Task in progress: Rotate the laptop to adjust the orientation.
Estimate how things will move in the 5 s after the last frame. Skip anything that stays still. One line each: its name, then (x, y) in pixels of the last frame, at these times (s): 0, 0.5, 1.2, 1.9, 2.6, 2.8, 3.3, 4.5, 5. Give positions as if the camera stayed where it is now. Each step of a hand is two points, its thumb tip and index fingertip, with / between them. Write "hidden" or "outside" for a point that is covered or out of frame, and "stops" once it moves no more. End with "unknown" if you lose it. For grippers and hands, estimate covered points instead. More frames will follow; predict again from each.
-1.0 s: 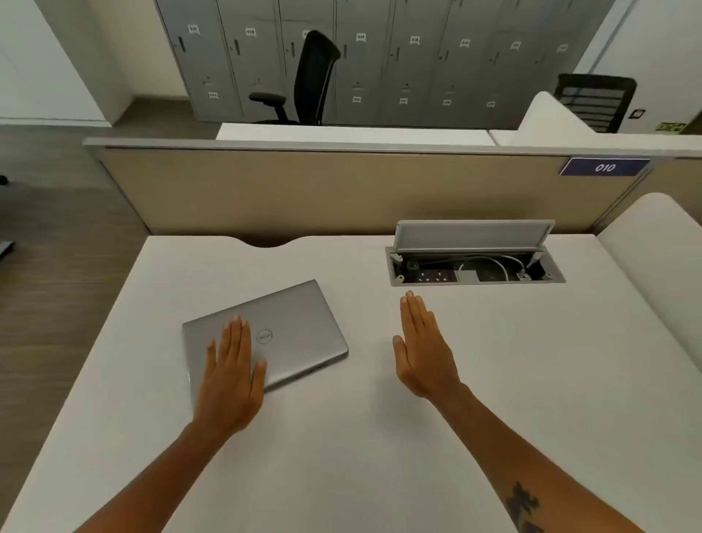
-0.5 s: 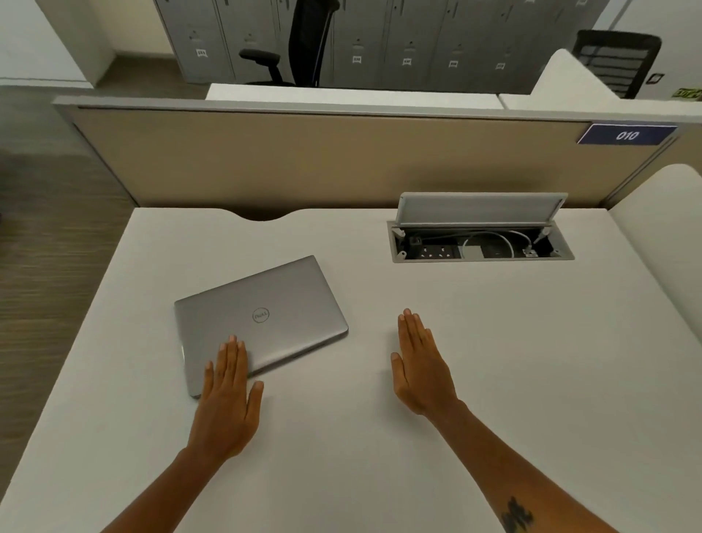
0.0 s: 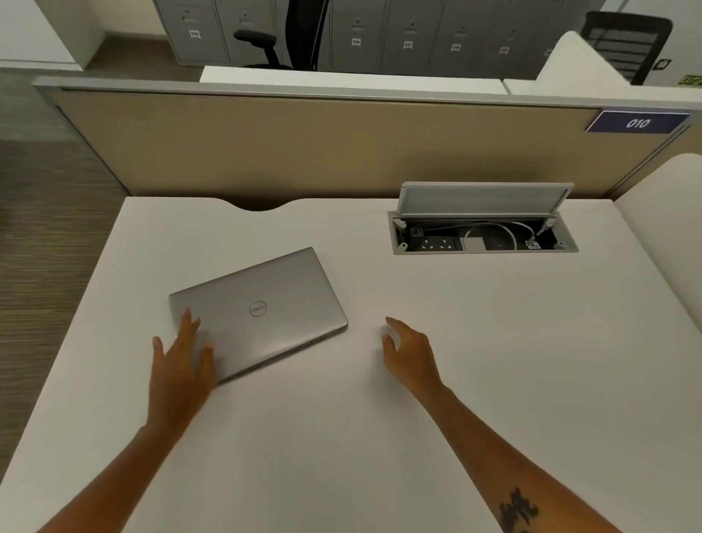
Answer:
silver Dell laptop: (258, 310) (258, 308) (270, 318) (287, 336) (287, 339) (290, 343) (311, 345) (318, 345) (329, 346)
left hand: (210, 346)/(189, 317) (182, 292)/(173, 286) (188, 321)/(190, 338) (225, 360)/(223, 366) (249, 331)/(245, 349) (252, 345)/(252, 361) (285, 375)/(287, 383) (268, 304)/(260, 306) (263, 331)/(254, 329)
right hand: (388, 338)/(390, 319) (347, 335)/(345, 331) (350, 315)/(349, 308) (342, 324)/(338, 309) (325, 370)/(321, 366) (335, 363)/(345, 367) (356, 325)/(359, 327) (387, 393)/(397, 376) (403, 358)/(403, 348)

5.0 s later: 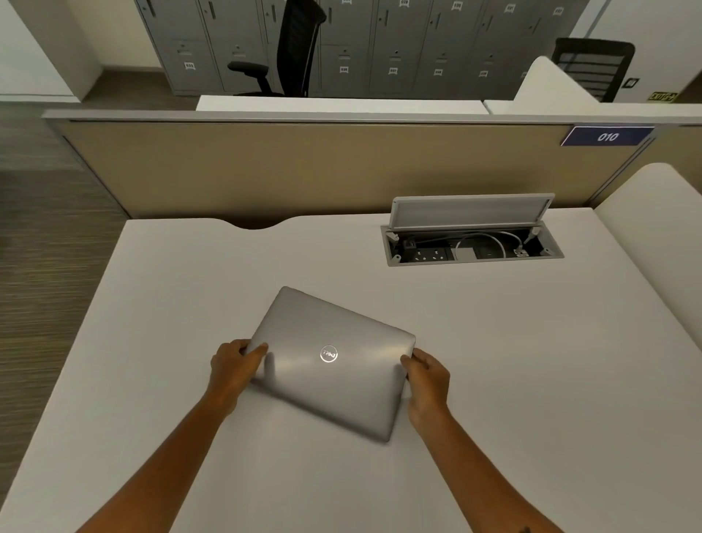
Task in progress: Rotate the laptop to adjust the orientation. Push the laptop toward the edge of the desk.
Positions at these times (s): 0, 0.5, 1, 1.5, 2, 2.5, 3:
silver Dell laptop: (329, 356) (342, 362) (342, 362) (348, 356) (373, 331) (377, 318) (377, 315)
left hand: (265, 344)/(255, 343) (274, 380)/(267, 381) (275, 352)/(267, 349) (280, 343)/(281, 350) (309, 325)/(312, 329) (312, 311)/(313, 315) (310, 306)/(313, 312)
right hand: (402, 365)/(402, 355) (407, 344)/(411, 351) (413, 367)/(415, 356) (416, 357)/(416, 367) (437, 328)/(442, 332) (440, 313)/(440, 317) (439, 311)/(437, 315)

